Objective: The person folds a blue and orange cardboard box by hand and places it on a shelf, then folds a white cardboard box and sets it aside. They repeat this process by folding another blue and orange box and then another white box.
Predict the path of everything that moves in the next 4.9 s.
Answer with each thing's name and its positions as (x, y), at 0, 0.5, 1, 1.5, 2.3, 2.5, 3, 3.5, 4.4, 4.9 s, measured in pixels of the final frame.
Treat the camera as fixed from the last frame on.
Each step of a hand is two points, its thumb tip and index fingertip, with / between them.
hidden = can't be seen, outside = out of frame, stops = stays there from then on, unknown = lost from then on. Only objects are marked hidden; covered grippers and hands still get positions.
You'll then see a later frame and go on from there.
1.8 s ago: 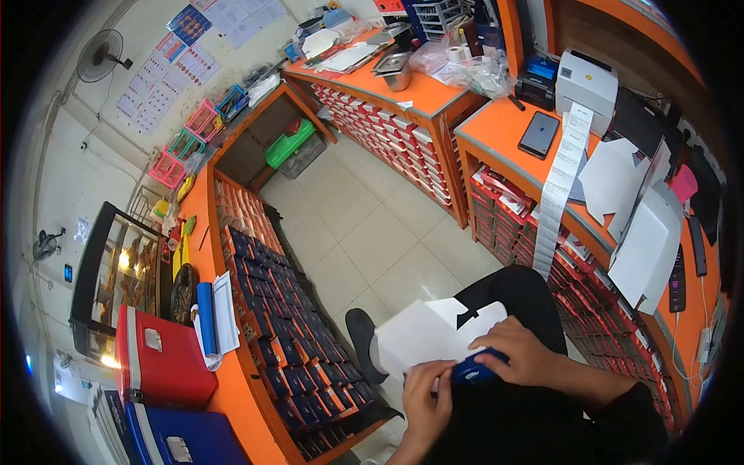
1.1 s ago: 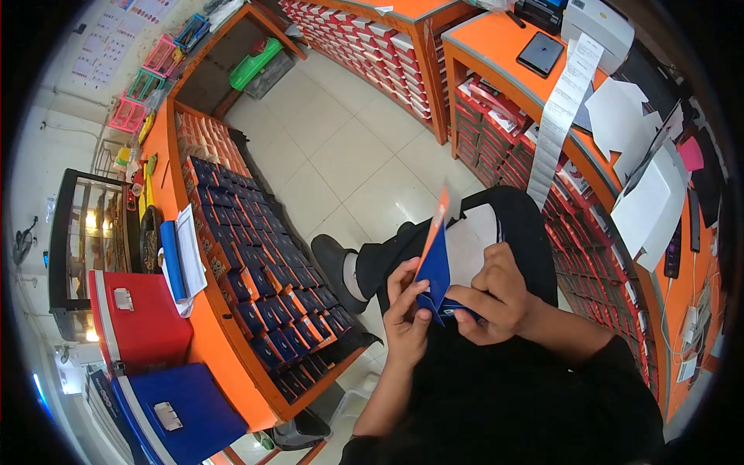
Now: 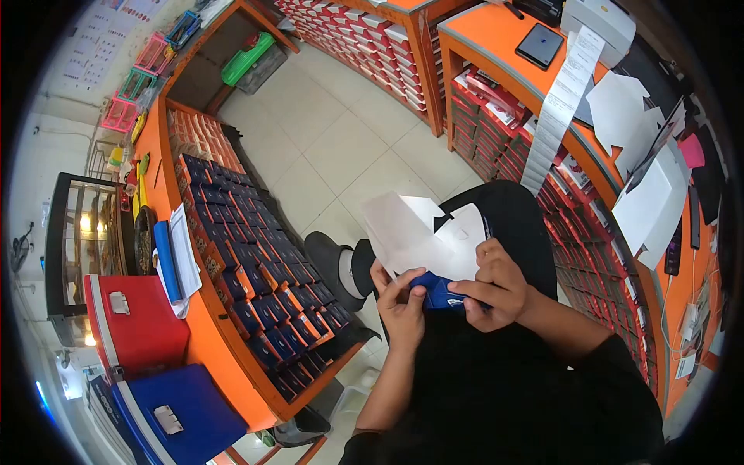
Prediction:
blue and orange cardboard box: (435, 253) (438, 254) (444, 251) (441, 248) (446, 252) (456, 257) (462, 265) (445, 254) (455, 268) (425, 288)
left hand: (433, 286)/(428, 273) (430, 280)/(423, 265) (428, 294)/(422, 279) (422, 285)/(421, 281) (444, 294)/(440, 284) (457, 308)/(434, 300) (453, 315)/(466, 290) (440, 292)/(422, 271) (463, 310)/(447, 272) (395, 314)/(364, 282)
right hand: (466, 295)/(452, 286) (472, 288)/(457, 280) (471, 301)/(455, 294) (461, 308)/(449, 296) (466, 305)/(452, 300) (477, 273)/(469, 260) (467, 276)/(474, 259) (456, 288)/(460, 273) (464, 303)/(467, 273) (450, 290)/(438, 252)

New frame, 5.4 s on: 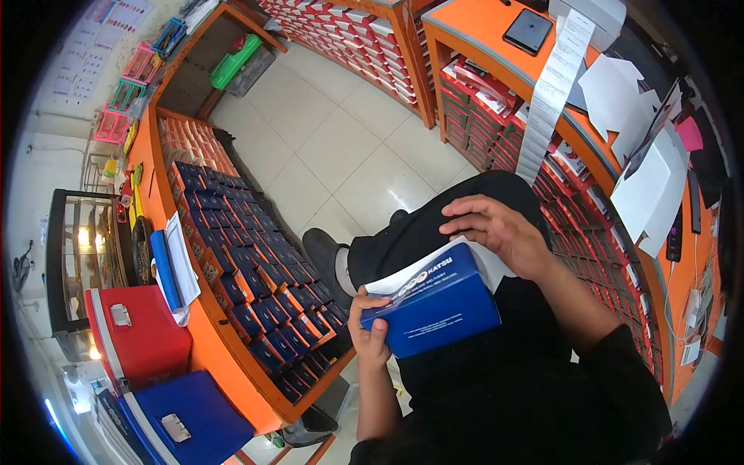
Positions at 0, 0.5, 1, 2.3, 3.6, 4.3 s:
blue and orange cardboard box: (432, 300) (423, 297) (413, 291) (440, 343) (368, 345) (370, 327)
left hand: (382, 318)/(384, 299) (354, 300)/(374, 295) (347, 309)/(364, 292) (422, 355)/(404, 330) (379, 344)/(379, 343) (380, 333)/(380, 335)
right hand: (498, 213)/(457, 220) (484, 293)/(441, 258) (455, 272)/(443, 226) (474, 340)/(451, 307) (452, 279)/(438, 258) (461, 238)/(465, 234)

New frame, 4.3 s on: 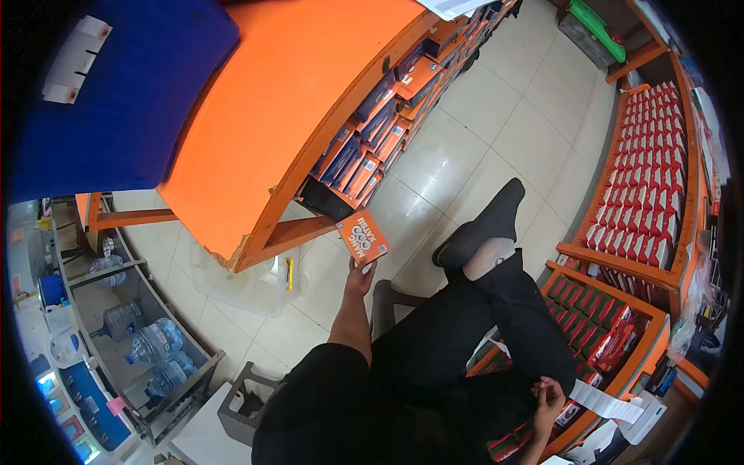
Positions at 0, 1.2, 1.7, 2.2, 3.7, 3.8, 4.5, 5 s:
blue and orange cardboard box: (363, 236) (366, 231) (364, 226) (341, 211) (340, 207) (343, 208) hidden hidden
left hand: (363, 254)/(355, 249) (372, 247)/(353, 239) (375, 245)/(369, 232) (343, 220)/(346, 218) (347, 202)/(359, 200) (352, 209)/(363, 207) (477, 204)/(478, 200) (492, 233)/(494, 216)
right hand: (542, 379)/(541, 376) (548, 372)/(543, 375) (549, 372)/(544, 375) (548, 371)/(544, 375) (561, 386)/(561, 383) (577, 413)/(580, 413) outside outside

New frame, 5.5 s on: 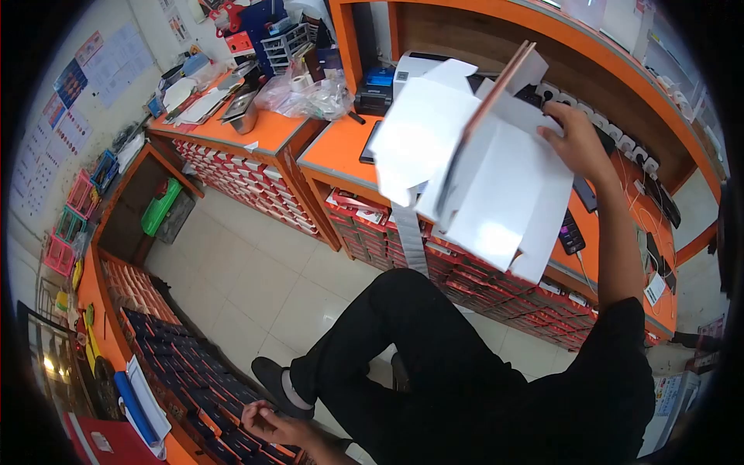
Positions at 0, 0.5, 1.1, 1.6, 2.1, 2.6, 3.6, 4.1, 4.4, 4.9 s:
stack of unfolded white box blanks: (482, 163) (315, 336) (326, 348) (322, 342) (350, 345) (312, 326) (312, 326) (312, 326) (312, 326) (313, 367)
blue and orange cardboard box: hidden hidden hidden (311, 366) (314, 385) (307, 370) (316, 403) (316, 401) (290, 408) (321, 368)
left hand: (259, 407)/(255, 404) (388, 371)/(367, 356) (369, 369)/(367, 359) (357, 380)/(355, 377) (333, 417)/(331, 412) (341, 423)/(337, 416) (356, 423)/(360, 414) (359, 419)/(360, 410) (316, 437)/(304, 431) (326, 393)/(300, 388)
right hand: (545, 126)/(545, 111) (361, 311)/(360, 300) (351, 336)/(354, 308) (364, 344)/(356, 320) (383, 353)/(376, 324) (350, 428)/(309, 421) (370, 444)/(356, 436) (359, 421)/(348, 417) (339, 404)/(332, 402) (363, 345)/(355, 335)

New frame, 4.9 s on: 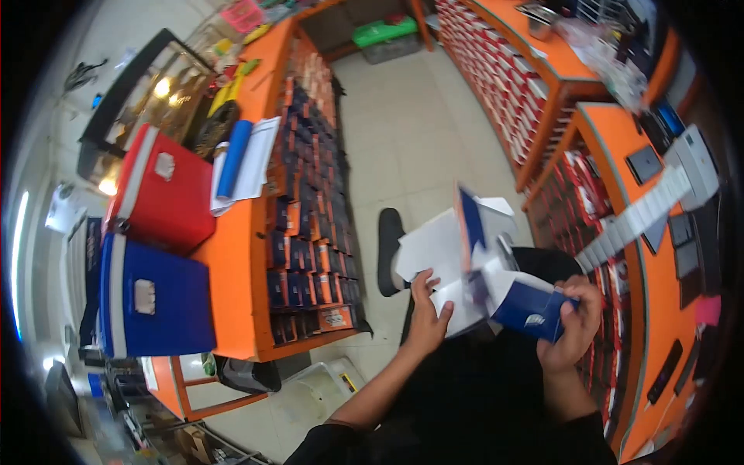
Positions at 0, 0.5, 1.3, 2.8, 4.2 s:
stack of unfolded white box blanks: (444, 262) (453, 268) (427, 298) stops
blue and orange cardboard box: (511, 285) (582, 229) (517, 268) (478, 250) (428, 425)
left hand: (453, 297)/(432, 270) (467, 327)/(465, 316) (446, 325)/(474, 296) (480, 299)/(471, 278) (422, 428)/(420, 396)
right hand: (569, 304)/(566, 288) (646, 292)/(647, 262) (533, 335)/(526, 320) (505, 321)/(499, 313) outside

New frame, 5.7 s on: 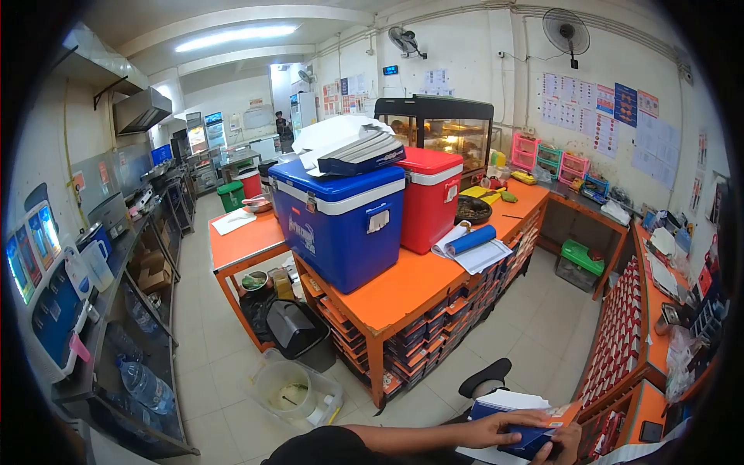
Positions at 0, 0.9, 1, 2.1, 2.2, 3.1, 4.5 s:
blue and orange cardboard box: (539, 430) (551, 420) (548, 419) (543, 412) (545, 412) (558, 409) (580, 394)
left hand: (520, 440)/(543, 420) (521, 438)/(540, 416) (518, 440)/(541, 420) (522, 426)/(542, 403) (522, 429)/(542, 410) (522, 428)/(539, 416) (549, 419)/(556, 404)
right hand: (550, 441)/(554, 434) (553, 432)/(554, 430) (554, 426)/(555, 426) (542, 438)/(545, 434) (547, 434)/(550, 430) (565, 422)/(569, 420) (579, 413)/(582, 409)

